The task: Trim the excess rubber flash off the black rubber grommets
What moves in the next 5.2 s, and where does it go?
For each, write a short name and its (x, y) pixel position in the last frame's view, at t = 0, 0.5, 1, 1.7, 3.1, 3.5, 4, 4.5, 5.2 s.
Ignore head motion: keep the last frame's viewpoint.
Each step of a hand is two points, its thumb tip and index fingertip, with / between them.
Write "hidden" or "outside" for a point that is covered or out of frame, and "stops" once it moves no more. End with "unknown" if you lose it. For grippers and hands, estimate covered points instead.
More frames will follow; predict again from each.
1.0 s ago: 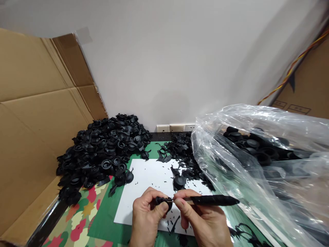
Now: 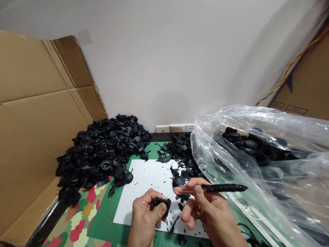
black-handled trimming tweezers: (213, 188) (209, 200) (205, 203) (211, 198) (218, 195) (213, 201) (205, 202) (206, 203) (179, 195)
right hand: (193, 183)/(188, 186) (182, 199)/(179, 196) (178, 200)/(176, 201) (184, 192)/(182, 195) (191, 190)/(188, 193) (185, 198)/(183, 198) (179, 199)/(177, 205) (178, 200)/(177, 202) (174, 201)/(175, 215)

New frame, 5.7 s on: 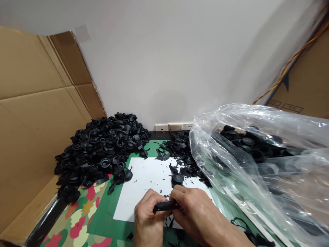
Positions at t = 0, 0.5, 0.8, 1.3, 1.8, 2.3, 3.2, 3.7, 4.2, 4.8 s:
black rubber grommet: (164, 209) (170, 207) (166, 202) (165, 203) (165, 209) (166, 203) stops
black-handled trimming tweezers: (167, 205) (181, 191) (199, 181) (185, 193) (168, 206) (199, 183) (204, 188) (189, 193) (178, 199) (179, 195)
left hand: (169, 202)/(170, 212) (174, 205)/(173, 207) (173, 202)/(171, 203) (173, 201)/(171, 204) (173, 203)/(173, 211) (173, 201)/(171, 203) (172, 200)/(169, 200) (172, 201)/(169, 201) (171, 201)/(171, 207) (173, 203)/(172, 205)
right hand: (182, 205)/(176, 214) (185, 197)/(183, 202) (183, 191)/(184, 200) (174, 199)/(177, 211) (183, 208)/(176, 210) (182, 194)/(183, 201) (185, 193)/(186, 203) (175, 199)/(175, 209) (180, 204)/(178, 213) (180, 202)/(180, 207)

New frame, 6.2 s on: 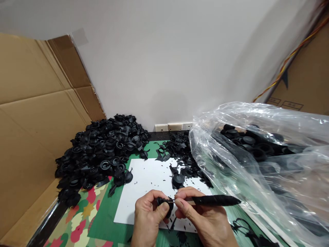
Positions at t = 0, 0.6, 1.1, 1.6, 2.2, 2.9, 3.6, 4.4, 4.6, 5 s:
black-handled trimming tweezers: (207, 200) (206, 203) (223, 194) (207, 201) (207, 213) (207, 202) (201, 225) (224, 191) (213, 187) (206, 200)
left hand: (171, 201)/(169, 202) (171, 201)/(168, 202) (172, 202)/(169, 204) (171, 200)/(168, 203) (172, 201)/(170, 205) (170, 206)/(169, 205) (170, 206)/(168, 205) (171, 209)/(170, 207) (171, 207)/(169, 205) (172, 206)/(169, 206)
right hand: (176, 198)/(177, 200) (176, 201)/(174, 203) (185, 186)/(182, 188) (179, 199)/(178, 202) (176, 204)/(172, 211) (180, 204)/(177, 202) (177, 214)/(171, 215) (191, 183)/(187, 184) (189, 188)/(185, 187) (181, 203)/(177, 203)

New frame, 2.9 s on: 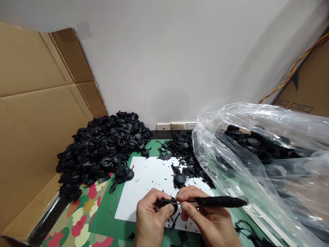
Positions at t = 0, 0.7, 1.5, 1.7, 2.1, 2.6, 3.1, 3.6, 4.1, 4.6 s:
black-handled trimming tweezers: (211, 202) (205, 225) (229, 192) (218, 187) (211, 200) (216, 213) (212, 200) (227, 201) (219, 194) (211, 203)
left hand: (172, 204)/(171, 203) (172, 204)/(170, 203) (173, 207)/(172, 205) (173, 205)/(171, 203) (174, 205)/(171, 204) (173, 206)/(173, 205) (174, 204)/(171, 203) (174, 204)/(172, 199) (169, 206)/(168, 197) (170, 204)/(169, 198)
right hand: (183, 203)/(179, 201) (180, 212)/(174, 213) (195, 183)/(191, 184) (192, 187)/(188, 186) (184, 202)/(180, 202) (185, 197)/(183, 204) (186, 202)/(181, 201) (192, 194)/(189, 194) (192, 190)/(191, 188) (185, 203)/(181, 201)

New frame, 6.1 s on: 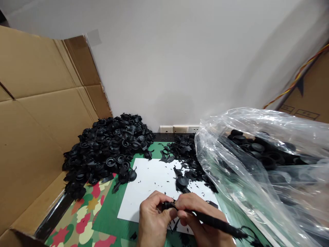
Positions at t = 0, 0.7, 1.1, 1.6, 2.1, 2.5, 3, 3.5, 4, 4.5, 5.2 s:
black rubber grommet: (169, 206) (171, 204) (171, 205) (170, 207) (172, 210) (170, 206) (168, 201) (162, 207) (165, 220) (178, 233) (181, 230)
black-handled trimming tweezers: (211, 221) (218, 191) (215, 196) (207, 207) (215, 222) (219, 195) (217, 193) (210, 198) (227, 212) outside outside
left hand: (177, 209)/(175, 207) (172, 210)/(174, 202) (173, 211)/(174, 201) (179, 209)/(177, 203) (174, 213)/(177, 210) (173, 212)/(174, 203) (173, 208)/(169, 195) (166, 209)/(164, 204) (170, 225)/(169, 221) (182, 237)/(182, 233) (186, 234)/(187, 232)
right hand: (179, 211)/(175, 215) (194, 189)/(191, 189) (189, 197)/(186, 196) (181, 208)/(178, 207) (190, 199)/(183, 199) (191, 192)/(188, 189) (193, 189)/(189, 194) (190, 194)/(184, 197) (205, 209)/(196, 219) (231, 244)/(214, 230) outside/(207, 245)

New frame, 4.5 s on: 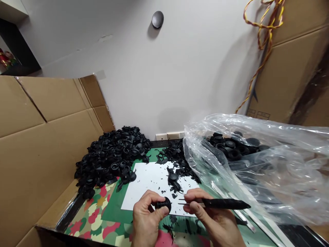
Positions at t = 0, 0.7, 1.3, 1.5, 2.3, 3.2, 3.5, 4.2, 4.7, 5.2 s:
black rubber grommet: (163, 204) (165, 203) (170, 209) (169, 209) (167, 208) (165, 204) stops
black-handled trimming tweezers: (216, 203) (205, 207) (207, 215) (213, 196) (204, 208) (200, 190) (194, 189) (184, 191) (205, 195) (203, 201)
left hand: (166, 208)/(165, 203) (169, 206)/(169, 203) (172, 211)/(172, 207) (171, 211)/(171, 207) (171, 209)/(172, 209) (167, 208)/(167, 201) (168, 207)/(167, 203) (172, 207)/(170, 203) (169, 208)/(168, 202) (170, 205)/(170, 202)
right hand: (191, 201)/(186, 199) (180, 204)/(178, 204) (184, 201)/(180, 203) (188, 194)/(186, 194) (178, 207)/(175, 211) (181, 192)/(182, 199) (176, 194)/(178, 204) (170, 200)/(175, 214) (187, 192)/(181, 194) (182, 199)/(178, 196)

